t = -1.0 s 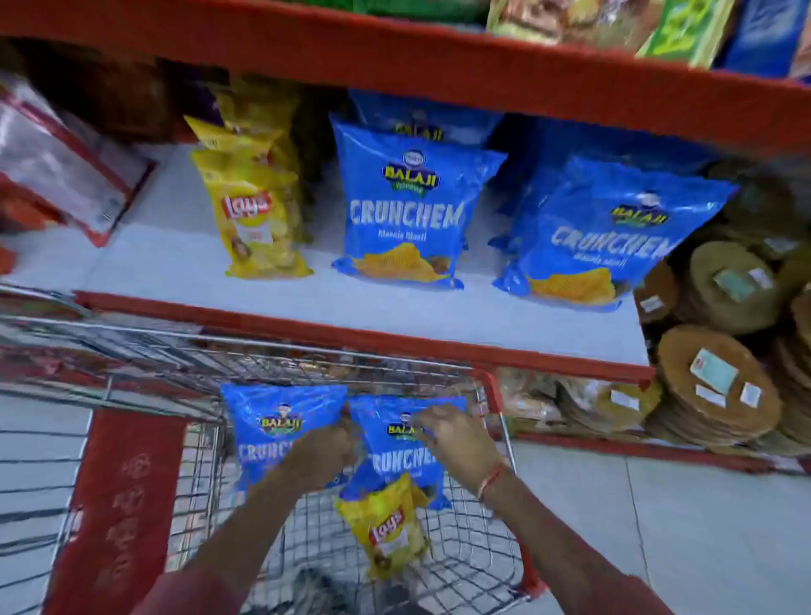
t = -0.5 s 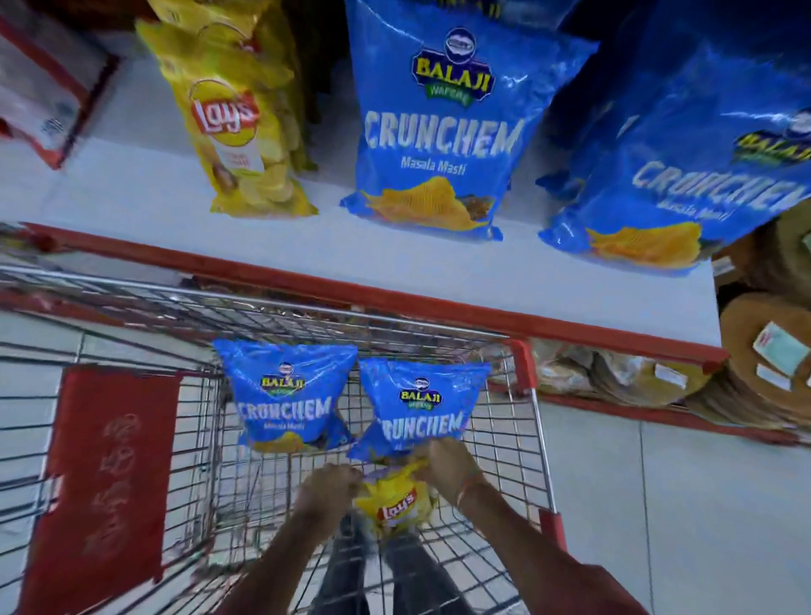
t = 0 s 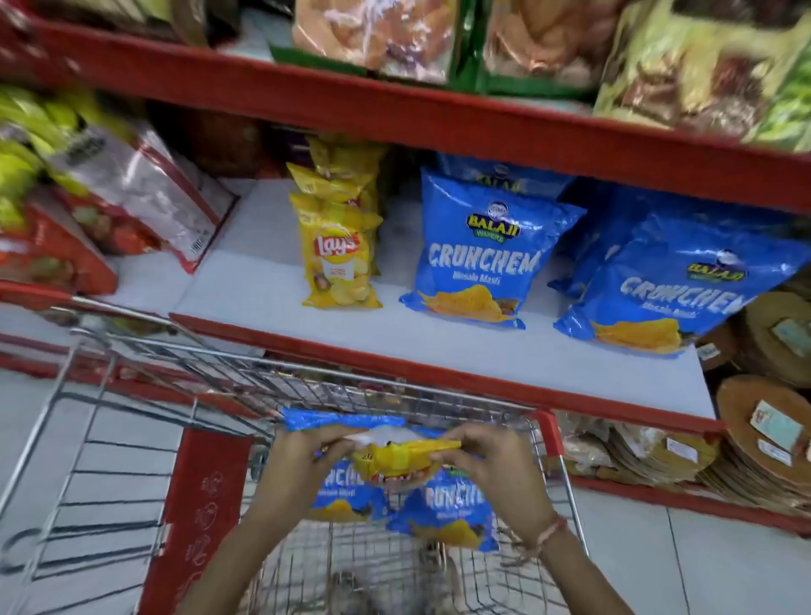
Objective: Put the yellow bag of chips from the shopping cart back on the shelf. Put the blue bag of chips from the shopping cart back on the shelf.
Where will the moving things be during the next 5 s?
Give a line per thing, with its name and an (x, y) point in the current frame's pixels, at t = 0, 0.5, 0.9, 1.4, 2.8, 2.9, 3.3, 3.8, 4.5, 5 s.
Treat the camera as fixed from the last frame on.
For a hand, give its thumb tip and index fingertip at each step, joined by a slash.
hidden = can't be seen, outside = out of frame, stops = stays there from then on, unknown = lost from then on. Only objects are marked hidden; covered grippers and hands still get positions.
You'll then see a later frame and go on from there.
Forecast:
yellow Lay's chips bag: (397, 459) (354, 288) (357, 299) stops
blue Balaji Crunchem chips bag: (340, 472) (340, 472) (340, 472) (336, 462) (533, 366) (544, 343) (529, 330) stops
blue Balaji Crunchem chips bag: (449, 500) (449, 500) (449, 500) (449, 500) (449, 500) (449, 500) (449, 500) (449, 500) (449, 500) (486, 441)
left hand: (347, 448)/(362, 440) (310, 242)/(319, 242) (319, 265)/(306, 232) (299, 425)/(289, 408) (431, 269)/(428, 262) (452, 250)/(450, 241) (453, 269)/(444, 249) (414, 437)/(410, 427) (395, 475)/(389, 470) (408, 411)/(404, 396)
right hand: (435, 459)/(435, 455) (398, 257)/(401, 254) (386, 273)/(403, 245) (384, 427)/(393, 426) (660, 325)/(687, 322) (667, 302)/(693, 299) (627, 306)/(639, 295) (530, 460)/(528, 459) (507, 487)/(516, 481) (602, 438)/(608, 427)

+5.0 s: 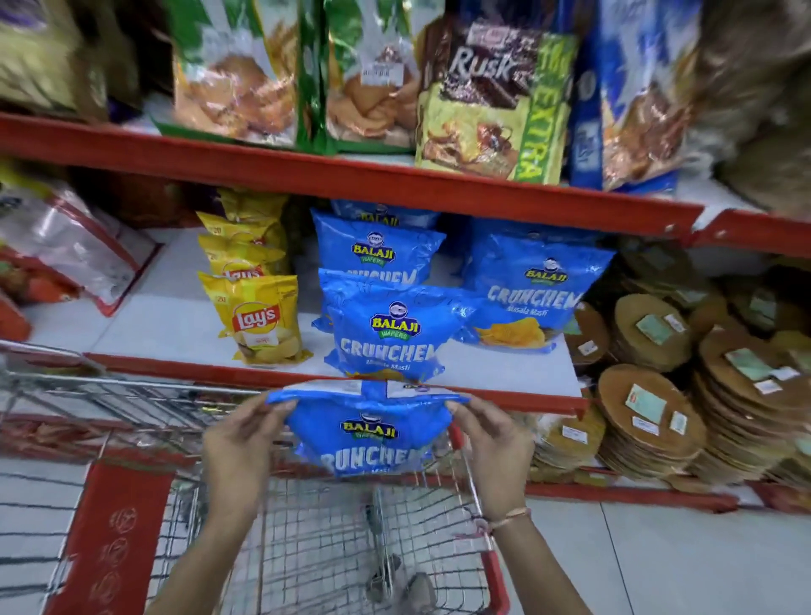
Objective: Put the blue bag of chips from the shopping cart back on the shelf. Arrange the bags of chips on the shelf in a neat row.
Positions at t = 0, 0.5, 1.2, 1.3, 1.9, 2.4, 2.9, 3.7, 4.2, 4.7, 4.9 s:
yellow Lay's chips bag: (257, 318) (257, 318) (257, 318) (257, 318) (257, 318) (220, 317) stops
blue Balaji Crunchem chips bag: (393, 332) (393, 332) (393, 332) (393, 332) (393, 332) (393, 332) (393, 332) (351, 326) (366, 325) stops
blue Balaji Crunchem chips bag: (369, 429) (528, 347) (548, 345) (547, 342) (556, 342) (556, 342) (556, 342) (556, 342) (556, 342) (544, 346) (547, 346)
left hand: (291, 405)/(286, 392) (469, 288)/(463, 289) (508, 286)/(496, 273) (502, 281)/(491, 265) (233, 277)/(228, 249) (159, 279)/(189, 264) (248, 296)/(244, 252) (296, 272)/(307, 269) (401, 271)/(389, 238) (496, 280)/(510, 276) (499, 281)/(502, 274)
right hand: (453, 409)/(458, 400) (637, 298)/(642, 290) (637, 305)/(652, 298) (629, 293)/(655, 282) (294, 268)/(305, 235) (272, 276)/(267, 293) (281, 295)/(299, 250) (399, 276)/(407, 286) (474, 283)/(485, 251) (626, 310)/(601, 289) (588, 296)/(576, 294)

